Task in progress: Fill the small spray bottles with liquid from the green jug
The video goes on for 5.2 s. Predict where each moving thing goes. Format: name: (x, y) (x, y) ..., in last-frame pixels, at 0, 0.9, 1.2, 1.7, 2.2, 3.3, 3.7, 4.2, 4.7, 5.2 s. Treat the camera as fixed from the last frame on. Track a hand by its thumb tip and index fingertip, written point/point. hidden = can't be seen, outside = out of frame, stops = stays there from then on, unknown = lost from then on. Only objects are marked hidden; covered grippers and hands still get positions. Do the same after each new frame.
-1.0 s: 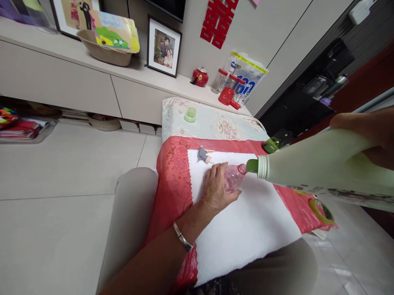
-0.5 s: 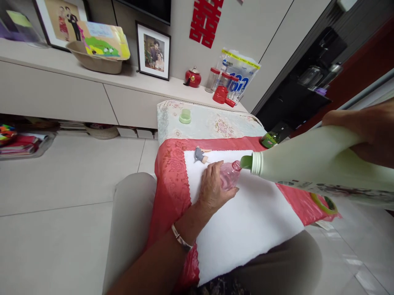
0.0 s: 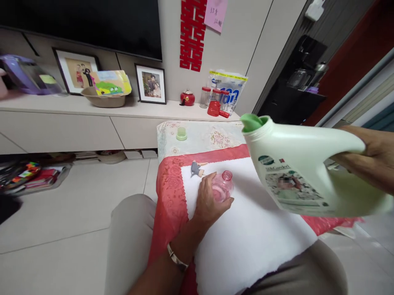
pale green detergent jug: (305, 170) (258, 155) (263, 155) stops
grey trigger spray head: (196, 169) (196, 169) (196, 169) (196, 169) (198, 169) (195, 160) (194, 115) (234, 130) (236, 162) (237, 160)
left hand: (229, 199)/(217, 174) (214, 183)/(214, 173) (212, 178)/(213, 174) (193, 168)/(189, 163) (201, 166)/(192, 167) (204, 154)/(193, 162) (202, 113)/(188, 115) (239, 132)/(233, 126) (240, 164)/(241, 157) (242, 162)/(241, 160)
right hand: (331, 155)/(328, 147) (267, 161)/(269, 155) (292, 169)/(298, 155) (315, 172)/(323, 160) (308, 171)/(315, 160) (304, 172)/(306, 160) (306, 173)/(306, 160) (300, 172)/(300, 160) (284, 175)/(279, 163) (266, 180)/(258, 172)

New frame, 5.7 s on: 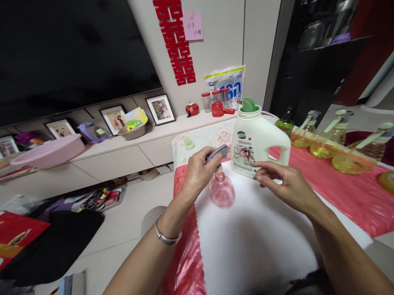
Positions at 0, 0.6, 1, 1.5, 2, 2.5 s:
grey trigger spray head: (218, 154) (217, 162) (216, 163) (219, 166) stops
left hand: (223, 153)/(223, 157) (223, 171)/(219, 166) (224, 176)/(220, 168) (223, 178)/(220, 169) (223, 179)/(218, 171) (220, 178)/(217, 174)
right hand: (257, 174)/(251, 167) (248, 181)/(242, 178) (235, 191)/(224, 179) (236, 192)/(223, 179) (228, 200)/(223, 175) (226, 202)/(222, 174)

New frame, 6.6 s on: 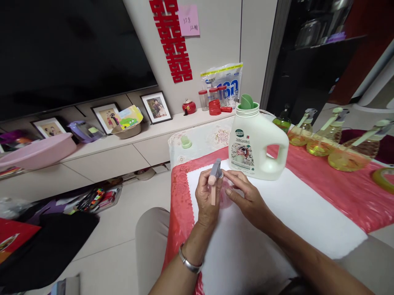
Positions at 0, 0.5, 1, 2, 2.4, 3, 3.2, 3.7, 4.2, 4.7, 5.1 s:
pink translucent spray bottle: (223, 193) (223, 193) (224, 192) (220, 186) (223, 186) (288, 192) (328, 186) (351, 181) stops
grey trigger spray head: (215, 172) (214, 171) (209, 173) (212, 173) (211, 173) (315, 159) (372, 151) (393, 153) stops
left hand: (221, 177)/(219, 172) (217, 178)/(215, 174) (214, 180)/(214, 175) (225, 189)/(209, 173) (229, 188)/(210, 173) (240, 199)/(230, 179) (236, 196)/(232, 182) (236, 197)/(235, 190) (237, 197)/(239, 198) (229, 190)/(227, 205) (231, 190)/(228, 207)
right hand: (227, 189)/(220, 171) (219, 177)/(212, 173) (216, 178)/(214, 173) (214, 179)/(218, 174) (212, 179)/(215, 177) (303, 170)/(300, 163) (357, 157)/(356, 154) (378, 156)/(378, 154) (340, 201)/(339, 196) (252, 187)/(251, 195) (269, 145)/(275, 144)

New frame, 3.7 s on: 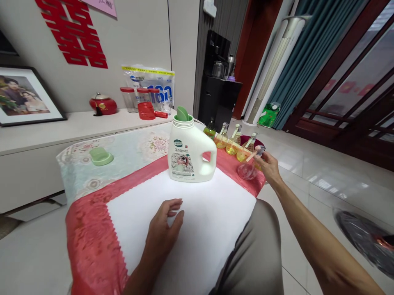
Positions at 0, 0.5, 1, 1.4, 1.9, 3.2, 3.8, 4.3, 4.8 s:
pale green detergent jug: (189, 152) (189, 152) (189, 152) (191, 153) (185, 156) (181, 159) stops
left hand: (181, 210)/(180, 202) (182, 210)/(184, 210) (173, 206)/(172, 224) (175, 206)/(174, 225) (176, 205)/(174, 224) (168, 202)/(170, 221) (166, 224)/(148, 190) (164, 219)/(167, 186) (162, 223)/(169, 187)
right hand: (255, 152)/(254, 151) (246, 185)/(244, 181) (195, 196)/(194, 203) (204, 152)/(208, 150) (196, 143)/(196, 143) (195, 192)/(192, 200) (202, 207)/(208, 176) (201, 201)/(195, 173) (202, 203)/(194, 173)

